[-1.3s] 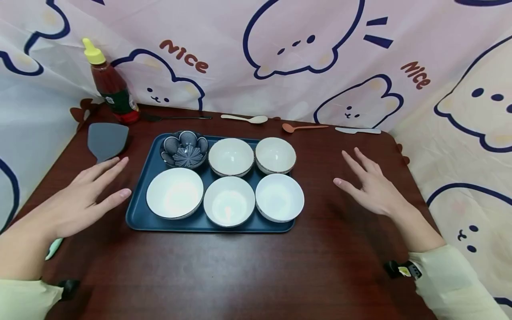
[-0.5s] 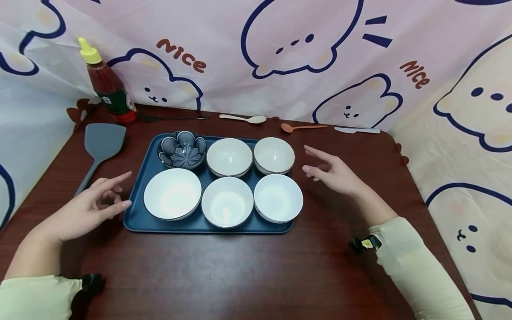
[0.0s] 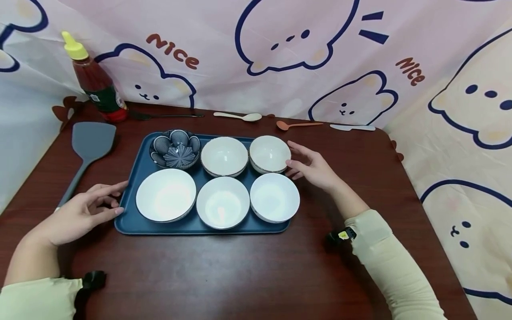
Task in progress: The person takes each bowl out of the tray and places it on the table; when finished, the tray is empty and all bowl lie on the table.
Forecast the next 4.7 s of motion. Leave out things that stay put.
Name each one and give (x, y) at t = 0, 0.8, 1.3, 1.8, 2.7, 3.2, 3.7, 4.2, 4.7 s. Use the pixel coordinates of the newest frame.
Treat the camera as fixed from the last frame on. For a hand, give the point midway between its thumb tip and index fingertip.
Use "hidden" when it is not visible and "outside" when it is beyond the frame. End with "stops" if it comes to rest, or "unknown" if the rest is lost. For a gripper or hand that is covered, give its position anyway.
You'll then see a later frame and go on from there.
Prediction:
small cream patterned bowl: (270, 155) (270, 154) (290, 142) (298, 140) stops
right hand: (282, 152) (281, 150) (301, 140) (308, 138) (310, 143) (314, 152) (293, 178) (283, 188) (283, 188)

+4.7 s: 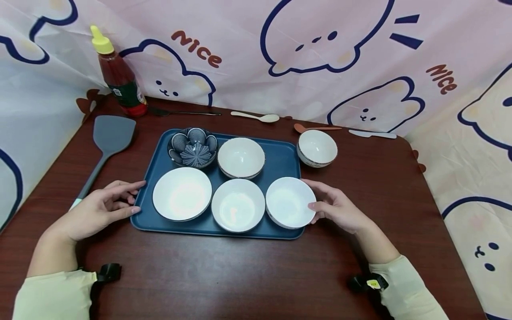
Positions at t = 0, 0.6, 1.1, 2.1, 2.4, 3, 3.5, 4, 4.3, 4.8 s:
white floral bowl: (291, 203) (321, 184) (347, 161) (363, 149) (360, 152) (356, 157) stops
right hand: (300, 193) (332, 177) (360, 157) (374, 149) (371, 152) (367, 157) (374, 156) (377, 146) (363, 144) (315, 151)

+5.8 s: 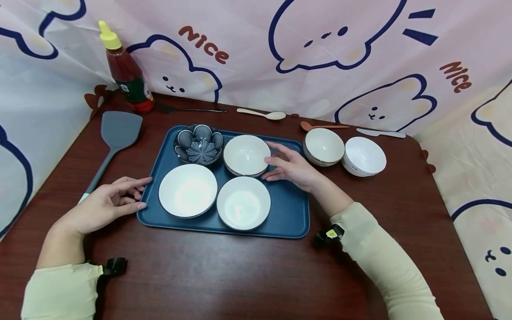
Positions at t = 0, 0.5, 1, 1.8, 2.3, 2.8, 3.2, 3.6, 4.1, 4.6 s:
cream bowl with brown rim: (247, 156) (248, 156) (263, 156) (307, 175) (324, 183) stops
right hand: (261, 150) (259, 149) (276, 149) (319, 169) (336, 176) (340, 178) (341, 180) (342, 181) (359, 172) (333, 169)

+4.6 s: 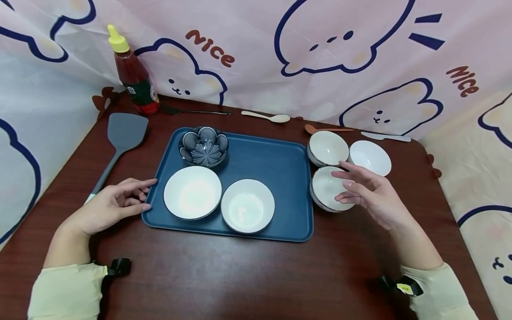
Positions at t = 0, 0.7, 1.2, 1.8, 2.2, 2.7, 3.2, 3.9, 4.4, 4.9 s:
deep white bowl with dark rim: (247, 206) (247, 206) (247, 206) (247, 207) (250, 206) (262, 205) (295, 195) (361, 185) (387, 181) (396, 186)
right hand: (338, 173) (278, 184) (264, 192) (259, 194) (262, 194) (276, 192) (311, 185) (381, 179) (404, 178) (415, 183)

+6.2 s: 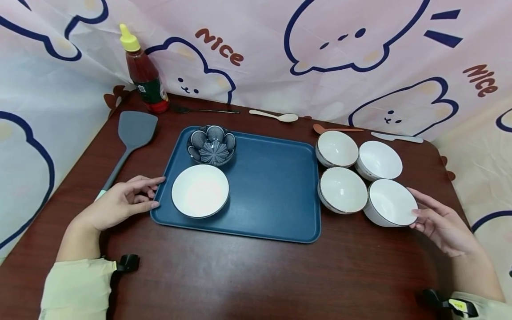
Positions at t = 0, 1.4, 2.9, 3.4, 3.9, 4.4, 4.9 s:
blue flower-shaped bowl: (212, 146) (212, 146) (212, 146) (212, 146) (212, 146) (221, 140) (235, 149)
right hand: (407, 199) (357, 173) (248, 156) (229, 144) (224, 142) (234, 136) (251, 143)

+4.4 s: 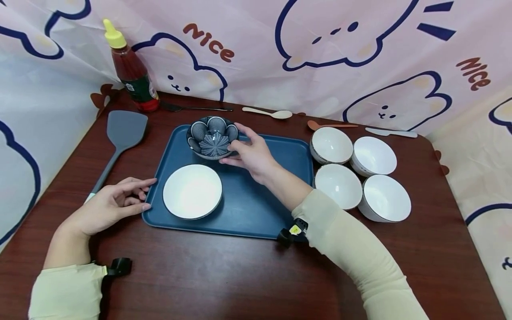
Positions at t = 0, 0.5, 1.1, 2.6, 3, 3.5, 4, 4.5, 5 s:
blue flower-shaped bowl: (213, 139) (227, 148) (251, 176) (340, 240) (347, 242) (343, 241) (339, 241) stops
right hand: (227, 135) (244, 142) (268, 164) (351, 222) (359, 224) (355, 226) (354, 230) (371, 223) (348, 199)

